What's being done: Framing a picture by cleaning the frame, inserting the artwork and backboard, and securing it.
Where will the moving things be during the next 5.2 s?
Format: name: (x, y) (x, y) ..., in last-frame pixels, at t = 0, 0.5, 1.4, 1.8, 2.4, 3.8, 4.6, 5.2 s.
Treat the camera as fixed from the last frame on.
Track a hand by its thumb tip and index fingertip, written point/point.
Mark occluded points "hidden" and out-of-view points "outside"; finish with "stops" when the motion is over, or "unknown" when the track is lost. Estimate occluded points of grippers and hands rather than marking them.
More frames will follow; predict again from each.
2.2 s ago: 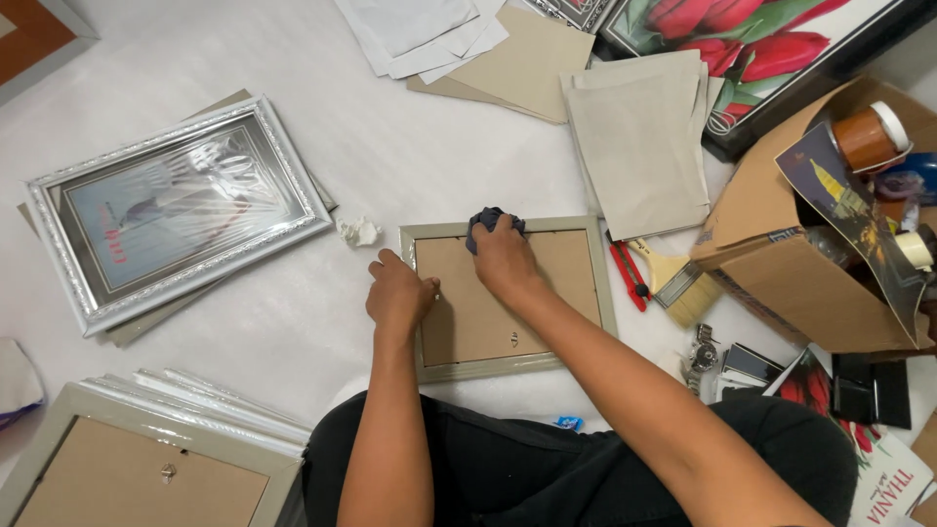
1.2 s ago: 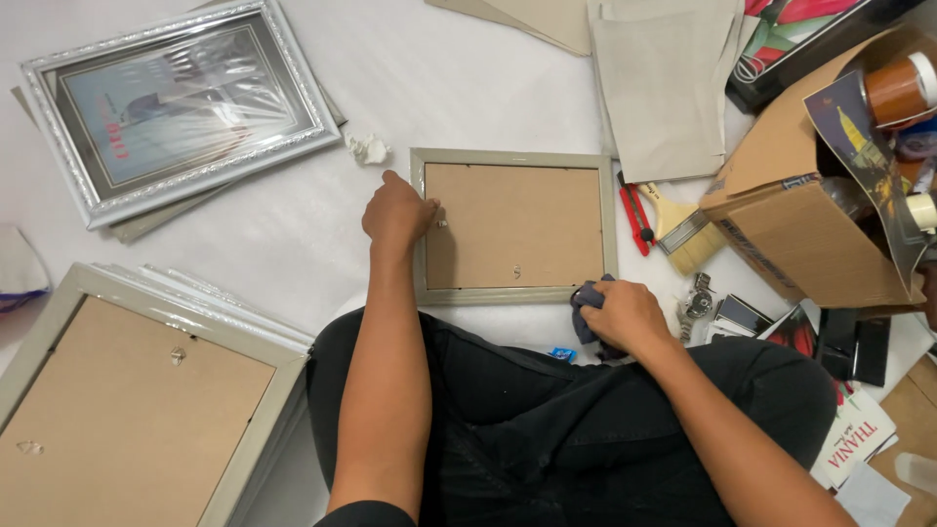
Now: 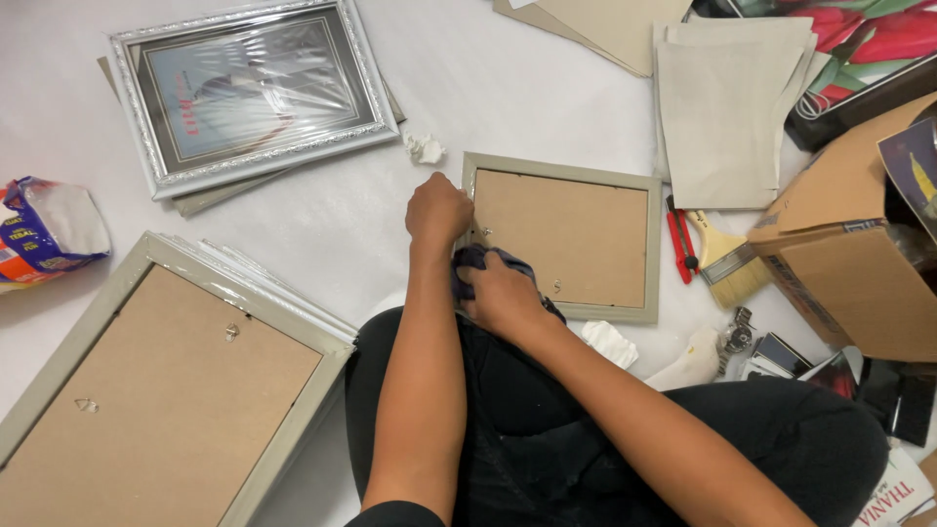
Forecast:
dark blue cloth: (495, 275) (504, 231) (547, 226) (658, 273) (773, 338) stops
paintbrush with orange-tipped handle: (726, 262) (726, 262) (726, 262) (726, 262) (726, 261) (672, 285) (665, 260) (501, 238)
left hand: (461, 194)/(445, 194) (458, 194)/(446, 195) (471, 204)/(443, 199) (476, 201)/(447, 196) (482, 204)/(449, 199) (483, 207)/(451, 195) (481, 200)/(453, 195) (460, 185)/(449, 191)
right hand: (468, 304)/(465, 278) (487, 227)/(493, 203) (530, 241)/(543, 211) (671, 282)/(668, 262) (746, 281)/(737, 264) (672, 290)/(679, 278) (661, 260)/(668, 251) (498, 240)/(499, 234)

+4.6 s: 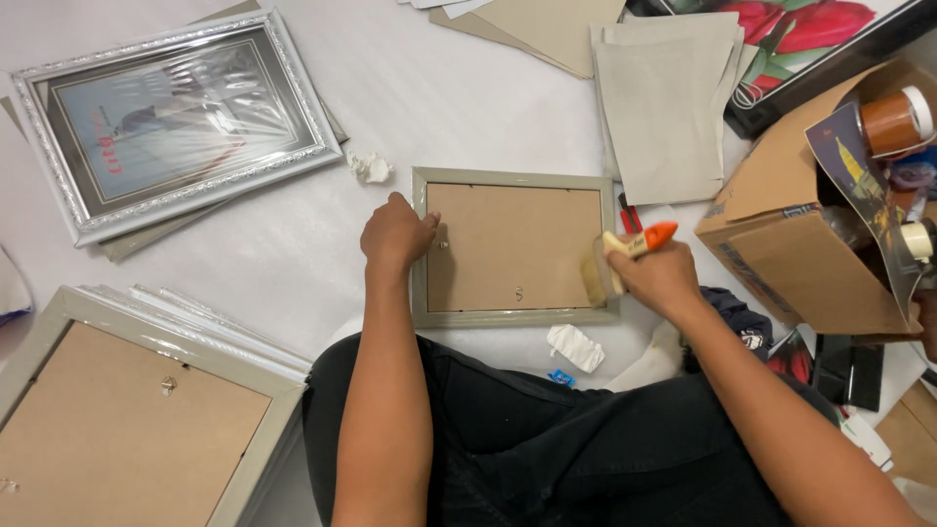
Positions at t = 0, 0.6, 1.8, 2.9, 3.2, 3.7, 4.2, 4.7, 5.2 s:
silver frame with Capitol picture: (515, 247) (518, 242) (518, 251) (516, 239) (514, 236) (525, 208) (543, 233) (546, 312) (495, 195)
paintbrush with orange-tipped handle: (618, 258) (445, 255) (714, 284) (707, 271) stops
left hand: (429, 217)/(402, 214) (406, 204)/(397, 210) (435, 223)/(401, 221) (437, 206)/(414, 201) (438, 201)/(421, 197) (429, 171)/(405, 153) (442, 170)/(410, 184) (566, 299)/(465, 281) (446, 251)/(437, 213)
right hand: (614, 258)/(621, 248) (443, 260)/(447, 252) (705, 262)/(717, 247) (589, 258)/(613, 241) (591, 254)/(608, 245) (612, 240)/(628, 231) (636, 273)/(652, 278) (652, 339)/(679, 351) (754, 310)/(756, 294)

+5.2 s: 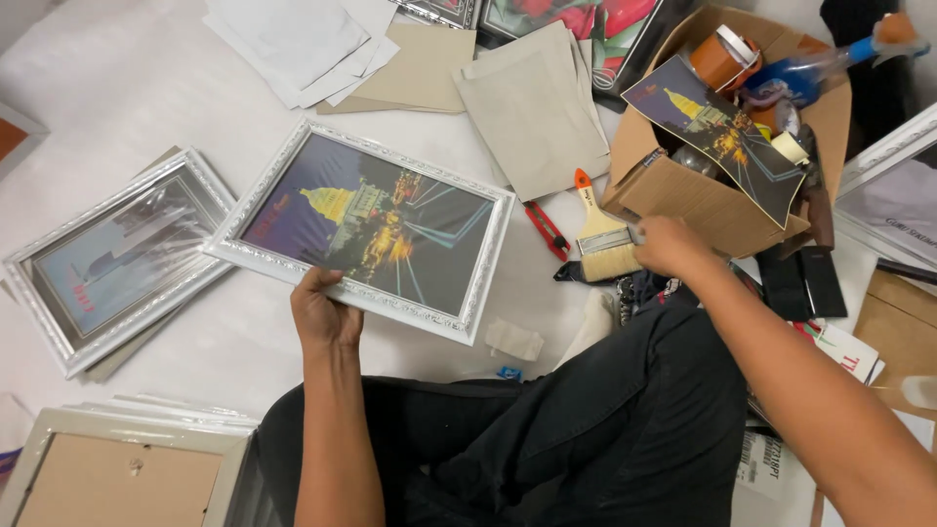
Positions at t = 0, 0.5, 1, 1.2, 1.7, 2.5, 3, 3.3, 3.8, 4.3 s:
silver frame with Capitol picture: (366, 227) (360, 236) (351, 238) (357, 241) (400, 244) (352, 222) (415, 244) (404, 247) (375, 237) (374, 241)
dark blue cloth: (644, 281) (648, 252) (443, 217) (457, 229) (329, 198) (428, 278) (428, 242) (374, 171) (490, 258) (583, 232)
left hand: (334, 284)/(324, 256) (347, 276)/(338, 259) (345, 279)/(326, 256) (355, 277)/(336, 259) (372, 285)/(361, 262) (324, 281)/(325, 259) (376, 277)/(366, 261) (363, 281)/(353, 263) (338, 270)/(328, 257) (332, 268)/(322, 247)
right hand: (636, 250)/(639, 236) (671, 219)/(659, 206) (450, 277)/(426, 233) (414, 271)/(401, 232) (287, 262)/(259, 220) (422, 357)/(389, 319) (388, 282)/(375, 247) (325, 223)/(300, 178) (503, 316)/(470, 290) (556, 257)/(558, 174)

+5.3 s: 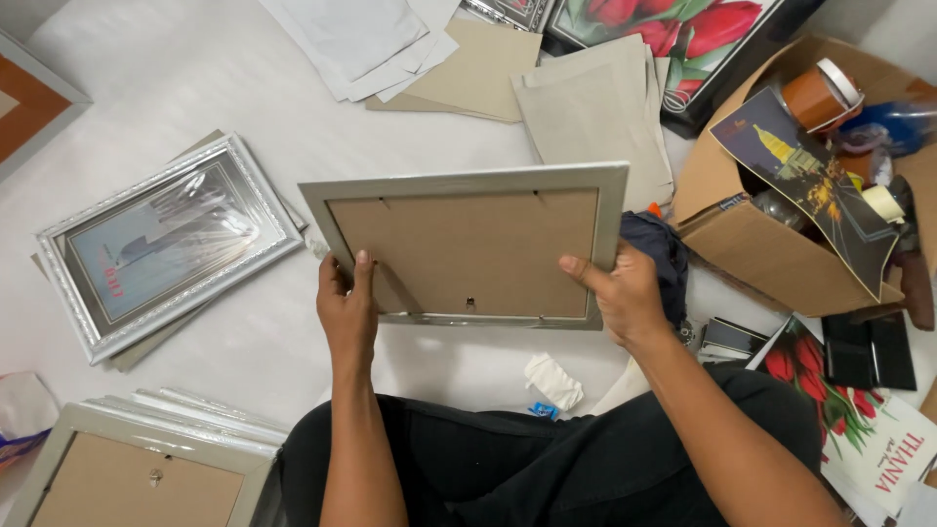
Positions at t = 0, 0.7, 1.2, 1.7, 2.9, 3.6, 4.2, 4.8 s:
silver frame with Capitol picture: (467, 249) (456, 281) (440, 270) (448, 264) (453, 361) (490, 447) (376, 406) (136, 500)
left hand: (366, 250)/(350, 247) (357, 327)/(357, 305) (375, 324)/(374, 306) (366, 310)/(332, 296) outside outside outside outside
right hand: (560, 264)/(572, 243) (556, 291)/(558, 263) (548, 301)/(542, 278) (542, 284)/(549, 262) (575, 393)/(554, 375) (619, 507)/(576, 439) outside/(447, 509) outside

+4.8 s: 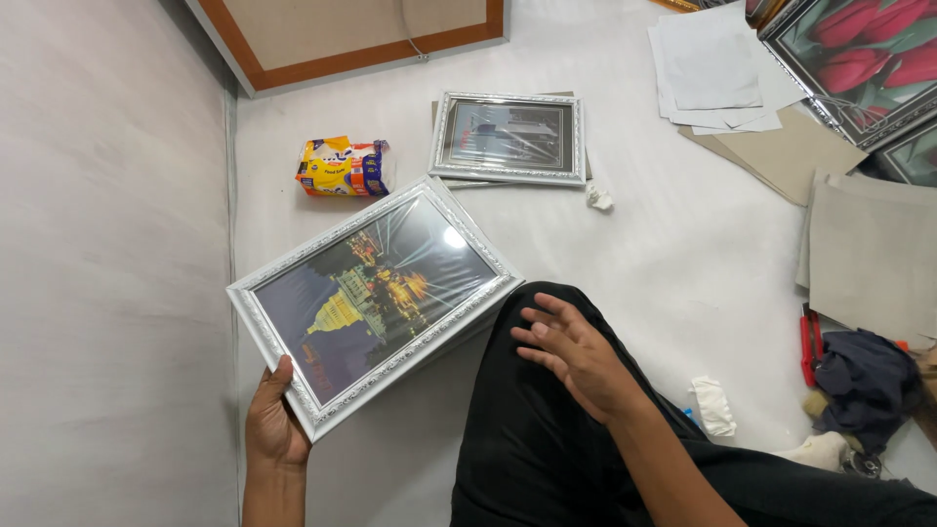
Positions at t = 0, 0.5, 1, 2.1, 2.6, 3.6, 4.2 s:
silver frame with Capitol picture: (375, 300) (374, 303) (375, 306) (381, 304) (395, 278) stops
silver frame with skyscraper picture: (508, 138) (508, 138) (508, 138) (508, 138) (525, 152) (540, 160) (786, 229)
left hand: (280, 366)/(295, 344) (283, 358)/(298, 341) (289, 357)/(295, 348) (339, 276)/(297, 255) (469, 156)/(450, 146) (490, 137)/(463, 155) (704, 165)/(684, 194)
right hand: (540, 330)/(535, 300) (466, 361)/(459, 335) (470, 354)/(460, 337) (536, 286)/(524, 275) (570, 189)/(567, 195) (611, 173)/(616, 185) outside/(934, 276)

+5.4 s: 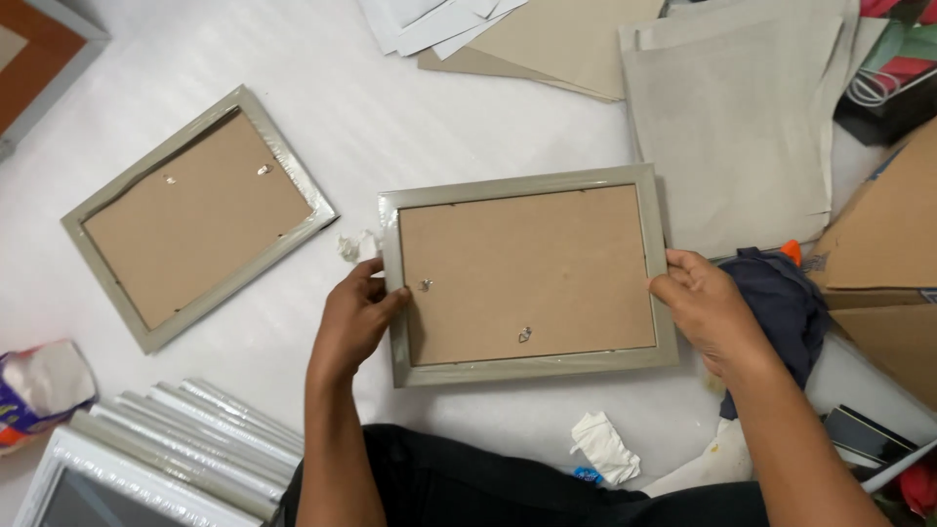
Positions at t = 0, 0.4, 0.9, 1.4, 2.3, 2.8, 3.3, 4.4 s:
dark blue cloth: (776, 310) (776, 310) (776, 310) (776, 310) (776, 310) (776, 310) (776, 310) (759, 347)
silver frame with skyscraper picture: (527, 275) (521, 305) (512, 315) (510, 314) (514, 311) (515, 309) (515, 309) (509, 329)
left hand: (403, 296)/(387, 265) (413, 319)/(387, 298) (408, 320)/(383, 295) (408, 318)/(384, 295) (415, 322)/(386, 309) (409, 314)/(376, 302) (416, 328)/(410, 323) (413, 318)/(408, 313)
right hand: (655, 287)/(647, 260) (647, 309)/(649, 285) (713, 307)/(705, 302) (669, 309)/(692, 297) (637, 293)/(656, 296) (634, 297)/(659, 293) (634, 301)/(657, 287) (710, 323)/(719, 308)

